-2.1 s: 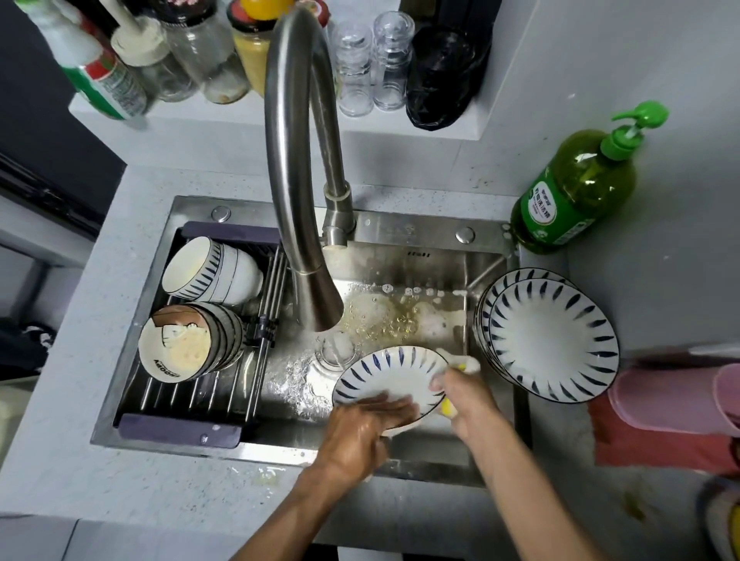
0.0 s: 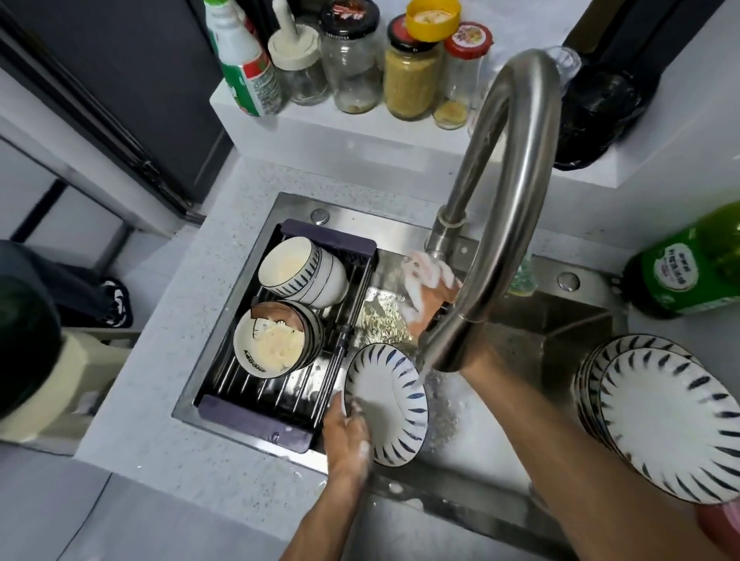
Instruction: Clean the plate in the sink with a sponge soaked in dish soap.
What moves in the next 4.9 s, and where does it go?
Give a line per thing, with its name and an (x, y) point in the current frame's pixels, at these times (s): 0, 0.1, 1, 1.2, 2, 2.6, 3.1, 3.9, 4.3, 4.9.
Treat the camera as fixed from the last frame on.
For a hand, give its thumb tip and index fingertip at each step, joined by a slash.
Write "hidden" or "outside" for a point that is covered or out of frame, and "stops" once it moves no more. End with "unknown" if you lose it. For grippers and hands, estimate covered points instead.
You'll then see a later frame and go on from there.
small white plate with blue rim strokes: hidden (382, 404) (435, 375) (472, 371) (407, 373) (376, 361) (408, 370) (418, 370) (406, 364) (423, 362)

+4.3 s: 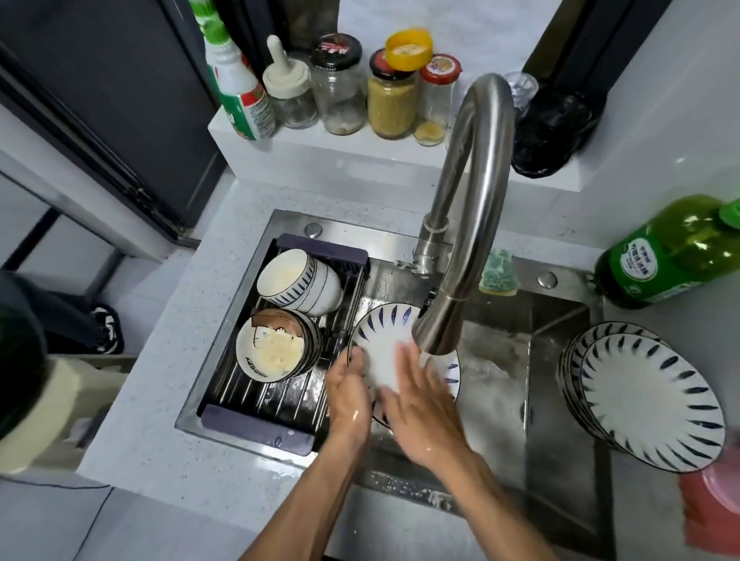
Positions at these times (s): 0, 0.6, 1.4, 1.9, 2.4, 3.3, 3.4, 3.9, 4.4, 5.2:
small white plate with blue rim strokes: (401, 359) (417, 358) (418, 326) (400, 338) (406, 327) (394, 373) (405, 365) (405, 340) (438, 344) (390, 360)
left hand: (360, 352)/(372, 353) (397, 372)/(399, 371) (379, 329)/(382, 311) (372, 338)/(354, 325) (457, 332)/(440, 327) (380, 413)/(400, 395) (365, 399)/(384, 357) (365, 335)/(370, 328) (394, 319)/(389, 337) (365, 350)/(381, 351)
right hand: (392, 374)/(400, 335) (459, 355)/(456, 344) (448, 327)/(442, 319) (435, 352)/(438, 327) (428, 354)/(420, 346) (432, 384)/(422, 364) (434, 383)/(432, 351) (435, 361)/(433, 356) (487, 341)/(478, 336) (383, 355)/(382, 316)

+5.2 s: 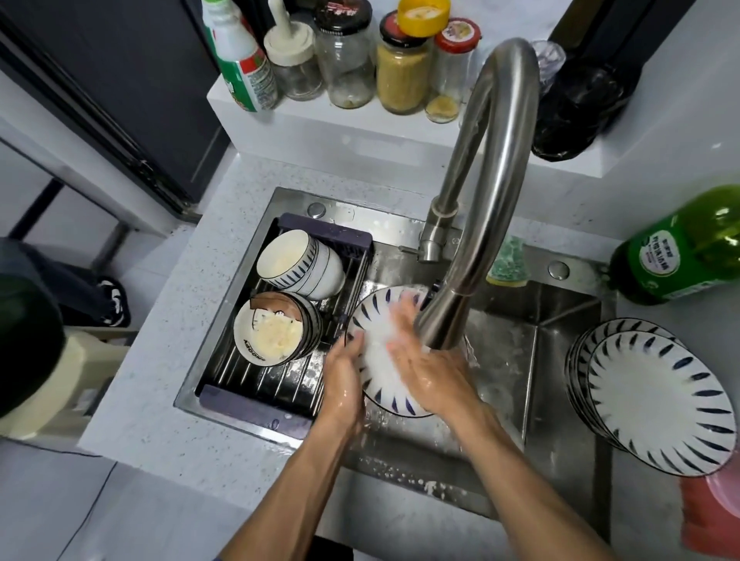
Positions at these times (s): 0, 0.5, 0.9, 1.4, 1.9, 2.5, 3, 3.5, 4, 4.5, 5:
small white plate with blue rim strokes: (391, 350) (436, 365) (423, 369) (400, 343) (405, 325) (382, 336) (403, 339) (329, 224) (369, 209) (377, 216) (377, 216)
white plate with blue rim strokes: (660, 403) (660, 403) (660, 403) (660, 403) (660, 403) (660, 403) (660, 403) (660, 403) (660, 403) (661, 401) (626, 383)
left hand: (366, 339)/(382, 340) (405, 339)/(393, 336) (393, 321)/(384, 318) (374, 338)/(362, 328) (439, 329)/(434, 294) (391, 360)/(386, 336) (373, 358)/(352, 314) (291, 241)/(286, 223) (365, 232)/(361, 231) (417, 350)/(429, 346) (420, 357)/(428, 353)
right hand: (383, 346)/(384, 305) (470, 344)/(459, 342) (463, 352)/(455, 346) (429, 359)/(428, 347) (426, 361)/(418, 345) (436, 347)/(418, 354) (431, 359)/(436, 331) (429, 315)/(406, 323) (441, 354)/(426, 348) (634, 428)/(595, 437) (647, 454)/(619, 471)

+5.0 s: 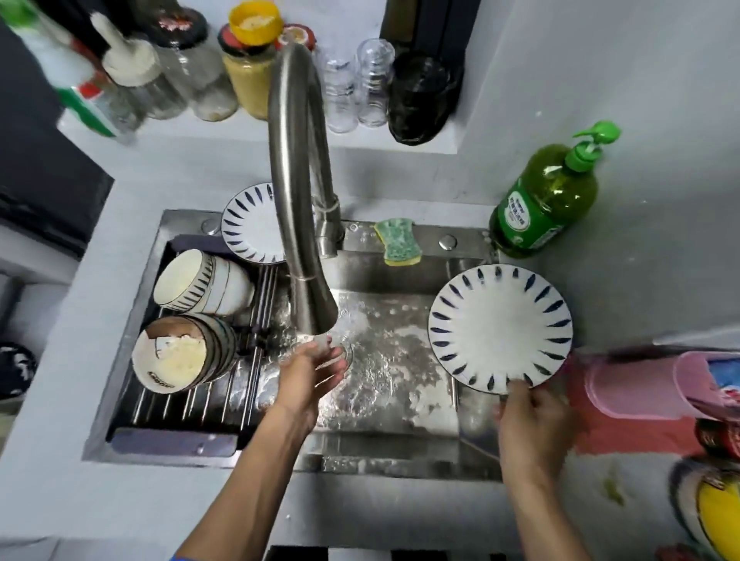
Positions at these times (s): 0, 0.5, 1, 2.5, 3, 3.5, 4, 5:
white plate with blue rim strokes: (499, 329) (322, 339) (303, 344) (301, 360) (338, 339) (335, 334) (310, 343) (350, 342)
left hand: (326, 347)/(334, 343) (271, 323)/(266, 315) (267, 351)/(285, 350) (305, 377)/(311, 350) (352, 396)/(355, 333) (276, 322)/(294, 332) (268, 339)/(282, 334) (300, 321)/(303, 311)
right hand: (517, 383)/(498, 404) (350, 352)/(346, 346) (295, 379)/(297, 373) (338, 341)/(326, 354) (367, 347)/(377, 322) (366, 332)/(381, 310) (331, 351)/(330, 335) (384, 341)/(384, 327)

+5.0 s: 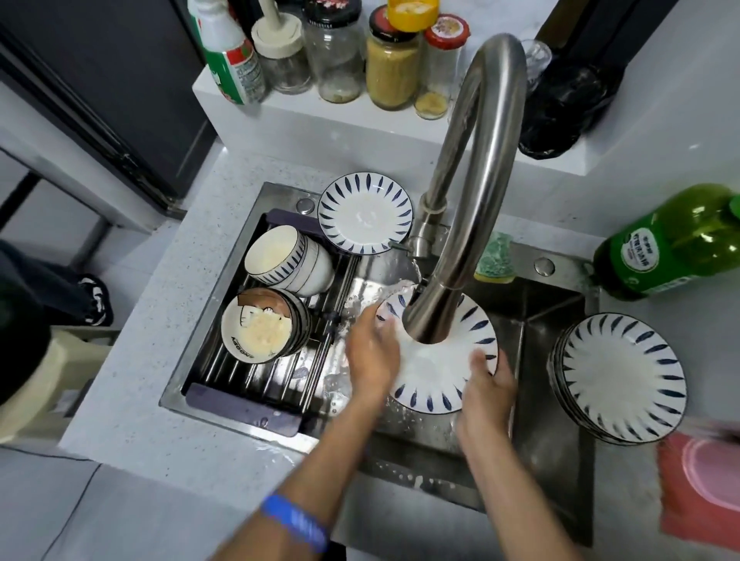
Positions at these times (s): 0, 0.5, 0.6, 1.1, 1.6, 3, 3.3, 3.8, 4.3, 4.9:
white plate with blue rim strokes: (437, 353) (400, 346) (382, 327) (343, 209) (362, 210) stops
white plate with blue rim strokes: (624, 377) (624, 377) (624, 377) (624, 377) (624, 377) (414, 332) (391, 324) (407, 353) (402, 349) (403, 347)
left hand: (392, 321)/(394, 311) (368, 352)/(364, 320) (344, 332)/(340, 301) (327, 233)/(312, 219) (355, 243)/(348, 254) (383, 373)/(367, 340) (356, 345)/(365, 357) (363, 315)/(392, 338) (452, 335)/(443, 306) (422, 306)/(401, 281)
right hand: (469, 359)/(470, 344) (420, 346)/(408, 349) (410, 332)/(401, 334) (426, 356)/(409, 355) (464, 364)/(451, 360) (446, 370)/(438, 365) (411, 361)/(404, 354) (400, 382)/(390, 361) (434, 362)/(429, 347) (428, 350)/(421, 332)

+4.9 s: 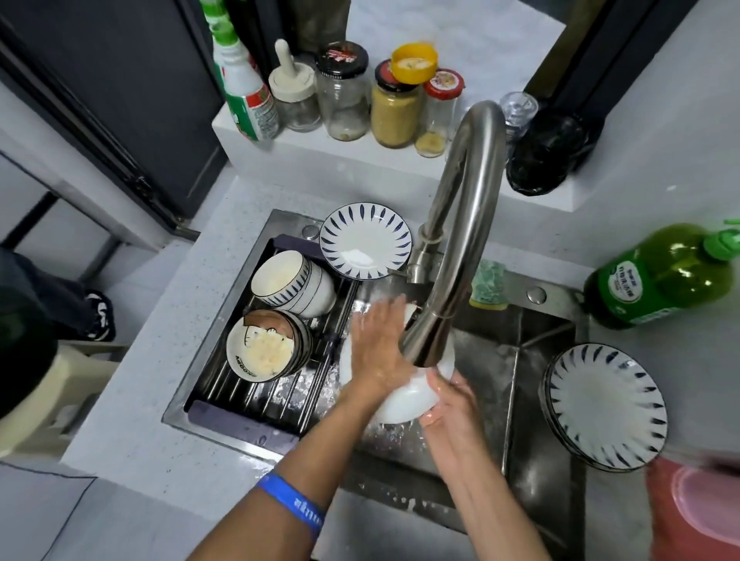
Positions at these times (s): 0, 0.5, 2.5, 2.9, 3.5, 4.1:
white plate with blue rim strokes: (399, 370) (401, 375) (439, 384) (422, 361) (398, 361) (360, 344)
left hand: (418, 330)/(398, 307) (401, 387)/(410, 367) (462, 361)/(445, 312) (393, 341)/(387, 344) (363, 355)/(364, 346) (326, 347)/(326, 327)
right hand: (423, 373)/(416, 356) (440, 355)/(415, 374) (471, 365)/(462, 358) (449, 381)/(446, 369) (429, 361)/(422, 357) (392, 369)/(385, 367)

